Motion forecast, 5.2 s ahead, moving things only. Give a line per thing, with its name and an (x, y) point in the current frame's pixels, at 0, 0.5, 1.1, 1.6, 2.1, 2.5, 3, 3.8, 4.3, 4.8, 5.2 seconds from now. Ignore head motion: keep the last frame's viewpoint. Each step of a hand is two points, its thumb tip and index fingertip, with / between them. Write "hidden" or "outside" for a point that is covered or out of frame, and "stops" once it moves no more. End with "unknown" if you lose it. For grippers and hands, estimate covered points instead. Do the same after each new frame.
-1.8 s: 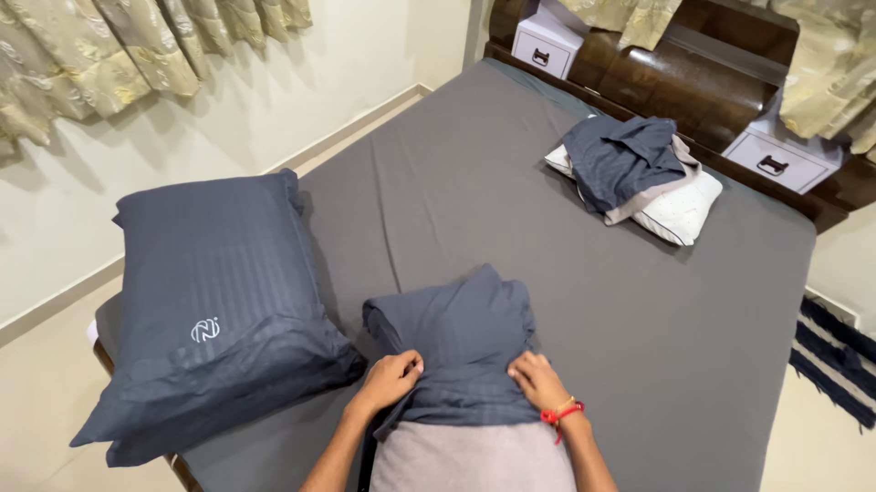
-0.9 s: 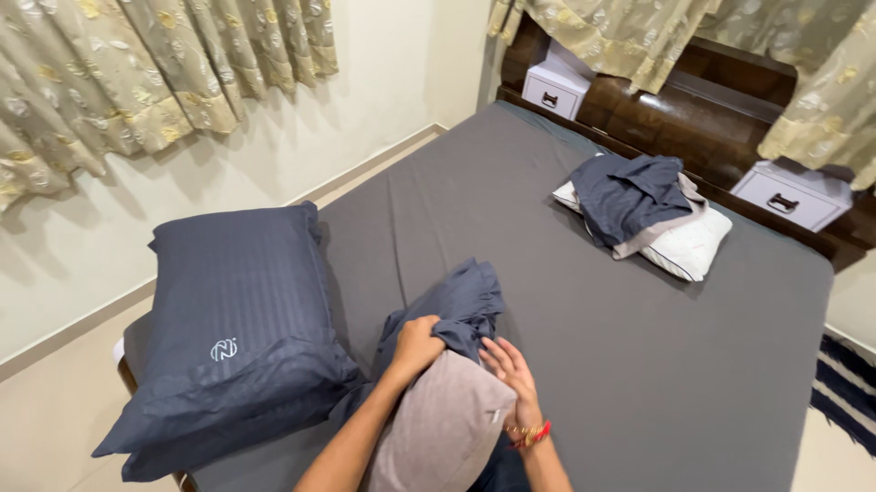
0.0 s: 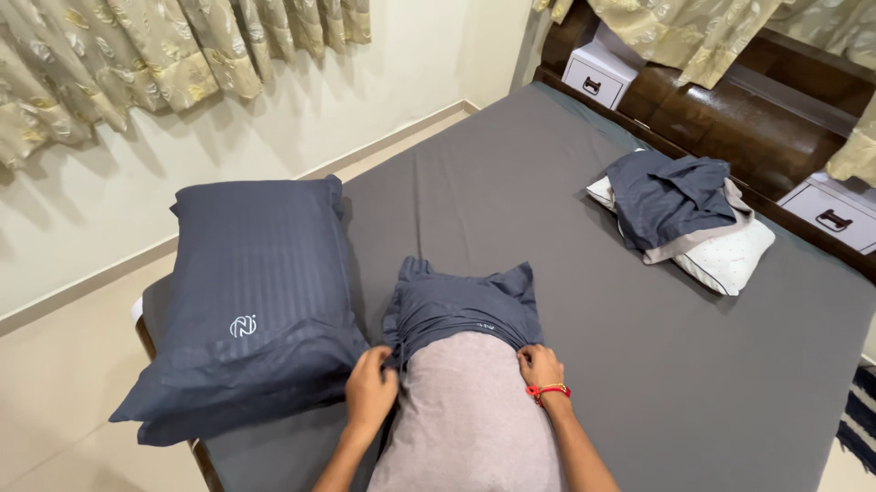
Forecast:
dark blue pillowcase with logo: (463, 306) (460, 317) (477, 343) (482, 352) (488, 355) (479, 361) (478, 358) (478, 362) (481, 361) (482, 358) (476, 364)
pale pinkish-grey pillow: (465, 413) (470, 438) (472, 455) (472, 463) (507, 477) (491, 487) (471, 481) (478, 475) stops
left hand: (387, 368)/(385, 352) (450, 368)/(450, 360) (394, 388)/(397, 377) (388, 401)/(390, 388) (429, 415)/(435, 403) (464, 421)/(460, 411) (445, 358)/(447, 350) (466, 380)/(464, 378) (453, 362)/(452, 360) (443, 346)/(446, 344) (435, 360)/(434, 355)
right hand: (519, 355)/(518, 354) (495, 363)/(499, 341) (563, 423)/(563, 400) (571, 440)/(570, 423) (582, 412)/(581, 387) (510, 389)/(512, 370) (504, 390)/(505, 395) (497, 366)/(499, 362) (502, 371)/(502, 377) (500, 380)/(502, 385) (504, 371)/(504, 376)

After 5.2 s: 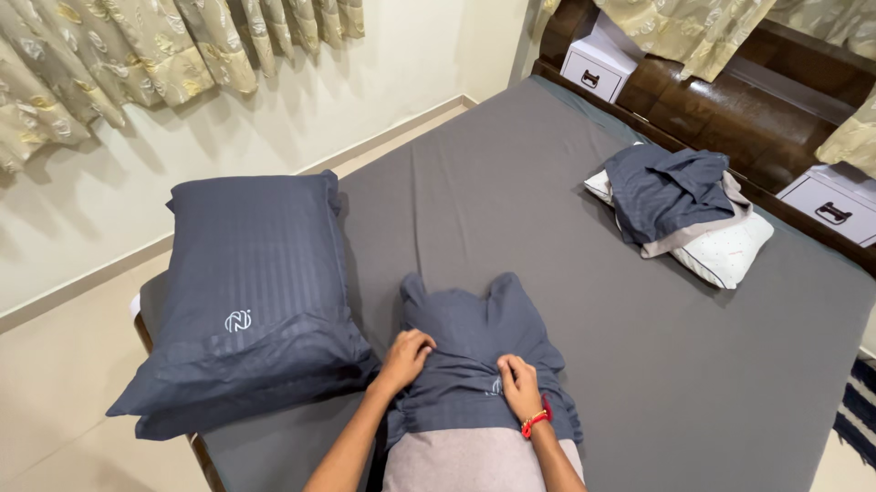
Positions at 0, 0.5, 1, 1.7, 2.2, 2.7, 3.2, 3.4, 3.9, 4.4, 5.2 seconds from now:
pale pinkish-grey pillow: (468, 462) (471, 459) (477, 461) (499, 461) (499, 463) (487, 464) (469, 461) stops
left hand: (433, 351)/(432, 346) (422, 361)/(420, 357) (481, 358)/(472, 338) (474, 355)/(470, 357) (474, 355)/(469, 355) (470, 361)/(466, 360) (442, 361)/(440, 360) (438, 351)/(434, 337) (438, 357)/(436, 353) (440, 361)/(438, 358) (427, 358)/(424, 360)
right hand: (501, 362)/(502, 367) (499, 360)/(501, 361) (501, 364)/(504, 369) (548, 386)/(544, 389) (556, 407)/(549, 411) (526, 370)/(528, 371) (494, 354)/(499, 348) (486, 360)/(485, 360) (497, 354)/(500, 354) stops

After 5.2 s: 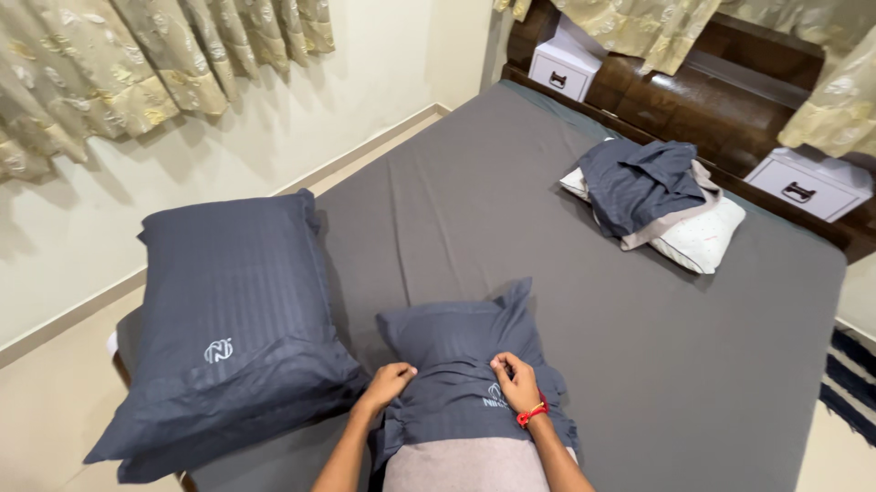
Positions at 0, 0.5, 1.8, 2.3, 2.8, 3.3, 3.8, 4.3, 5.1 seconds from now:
dark blue pillowcase with logo: (465, 369) (460, 361) (474, 369) (472, 370) (474, 365) (474, 349) (490, 351) stops
pale pinkish-grey pillow: (468, 466) (492, 462) (502, 463) (490, 467) (483, 465) (464, 451) (450, 451) (470, 456) (467, 458)
left hand: (419, 367)/(416, 369) (479, 361)/(471, 347) (469, 354)/(464, 357) (473, 373)/(465, 372) (436, 371)/(427, 377) (439, 337)/(420, 323) (454, 375)/(451, 343) (445, 380)/(436, 382) (443, 386)/(438, 385)
right hand: (493, 359)/(496, 361) (500, 370)/(500, 362) (547, 397)/(538, 403) (523, 381)/(527, 385) (529, 404)/(531, 401) (502, 396)/(508, 390) (486, 419)/(488, 400) (541, 423)/(545, 414) (530, 386)/(534, 386)

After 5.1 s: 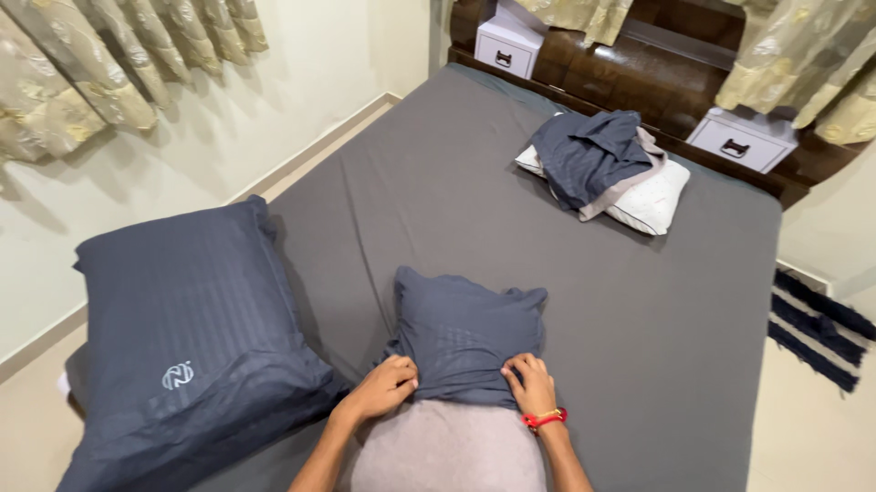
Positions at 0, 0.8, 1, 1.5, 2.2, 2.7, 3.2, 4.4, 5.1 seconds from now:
dark blue pillowcase with logo: (463, 342) (451, 346) (444, 346) (422, 313) (429, 327) (444, 329) (448, 335) (440, 353) (429, 357)
pale pinkish-grey pillow: (449, 448) (451, 447) (451, 445) (458, 422) (463, 436) (470, 437) (463, 449) (432, 462) (447, 458)
left hand: (417, 381)/(412, 381) (401, 360)/(386, 352) (396, 363)/(382, 335) (459, 385)/(445, 334) (431, 380)/(424, 369) (476, 396)/(460, 352) (453, 390)/(454, 380) (397, 368)/(396, 367) (388, 373)/(365, 359)
right hand: (503, 369)/(507, 367) (509, 370)/(521, 378) (509, 353)/(519, 355) (499, 359)/(497, 341) (527, 391)/(522, 374) (539, 390)/(535, 374) (513, 399)/(515, 380) (455, 381)/(458, 367) (489, 370)/(513, 352)

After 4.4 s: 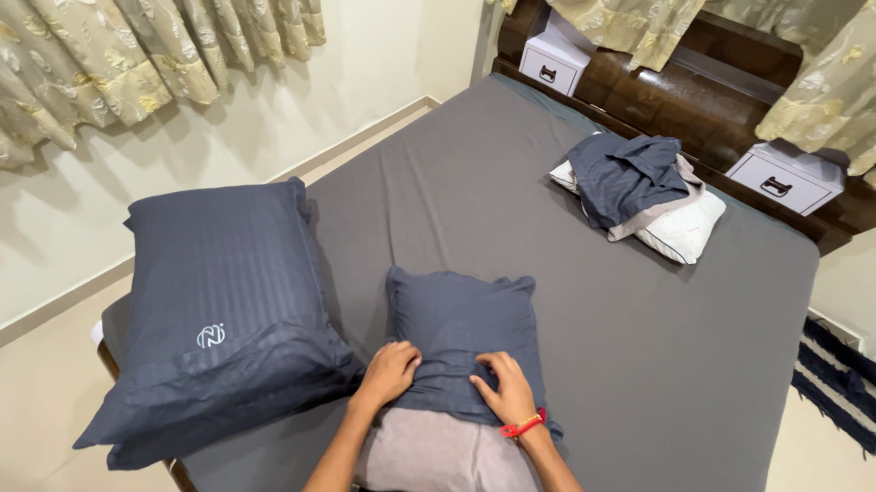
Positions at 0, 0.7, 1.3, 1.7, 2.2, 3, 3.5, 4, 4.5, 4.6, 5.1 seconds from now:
dark blue pillowcase with logo: (463, 348) (449, 353) (454, 314) (449, 318) (440, 313) (449, 310) (453, 308) (454, 295) (456, 308) (457, 311) (458, 322)
pale pinkish-grey pillow: (445, 454) (458, 454) (458, 411) (459, 421) (448, 417) (510, 398) (455, 403) (445, 359) (447, 392) (440, 394) (421, 414)
left hand: (418, 359)/(417, 357) (407, 363)/(386, 347) (403, 330)/(391, 322) (380, 363)/(383, 359) (412, 444)/(408, 361) (410, 362)/(405, 343) (490, 401)/(507, 359) (485, 326)/(492, 314) (477, 390)/(477, 356) (444, 368)/(441, 350) (397, 377)/(398, 365)
right hand: (476, 377)/(480, 364) (507, 373)/(533, 358) (521, 344)/(527, 344) (525, 357)/(529, 353) (469, 386)/(473, 362) (439, 391)/(438, 373) (532, 374)/(539, 364) (534, 400)/(541, 390) (513, 391)/(516, 379) (509, 407)/(508, 397) (466, 408)/(468, 400)

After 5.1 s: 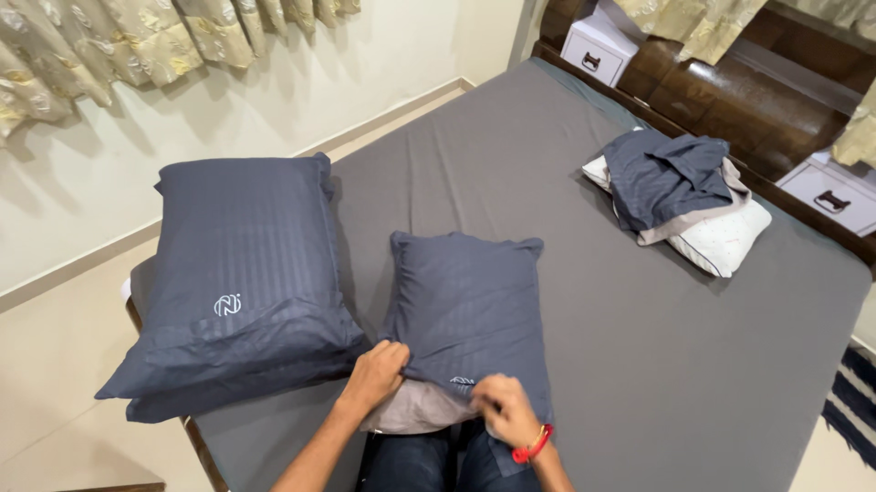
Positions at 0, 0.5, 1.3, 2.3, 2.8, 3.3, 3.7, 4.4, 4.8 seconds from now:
dark blue pillowcase with logo: (468, 320) (466, 327) (455, 337) (454, 325) (455, 307) (458, 310) (460, 304) (465, 314) (463, 323)
pale pinkish-grey pillow: (422, 407) (419, 405) (405, 434) hidden hidden hidden hidden hidden hidden
left hand: (401, 367)/(403, 356) (393, 340)/(383, 332) (365, 379)/(362, 356) (425, 323)/(401, 283) (382, 347)/(367, 346) (416, 366)/(398, 326) (465, 351)/(477, 325) (418, 371)/(425, 364) (397, 385)/(402, 373)
right hand: (468, 408)/(470, 400) (512, 352)/(538, 355) (518, 354)/(525, 340) (519, 351)/(545, 322) (498, 391)/(502, 385) (509, 393)/(510, 395) (489, 405)/(487, 405) (520, 416)/(547, 403) (541, 445)/(551, 419)

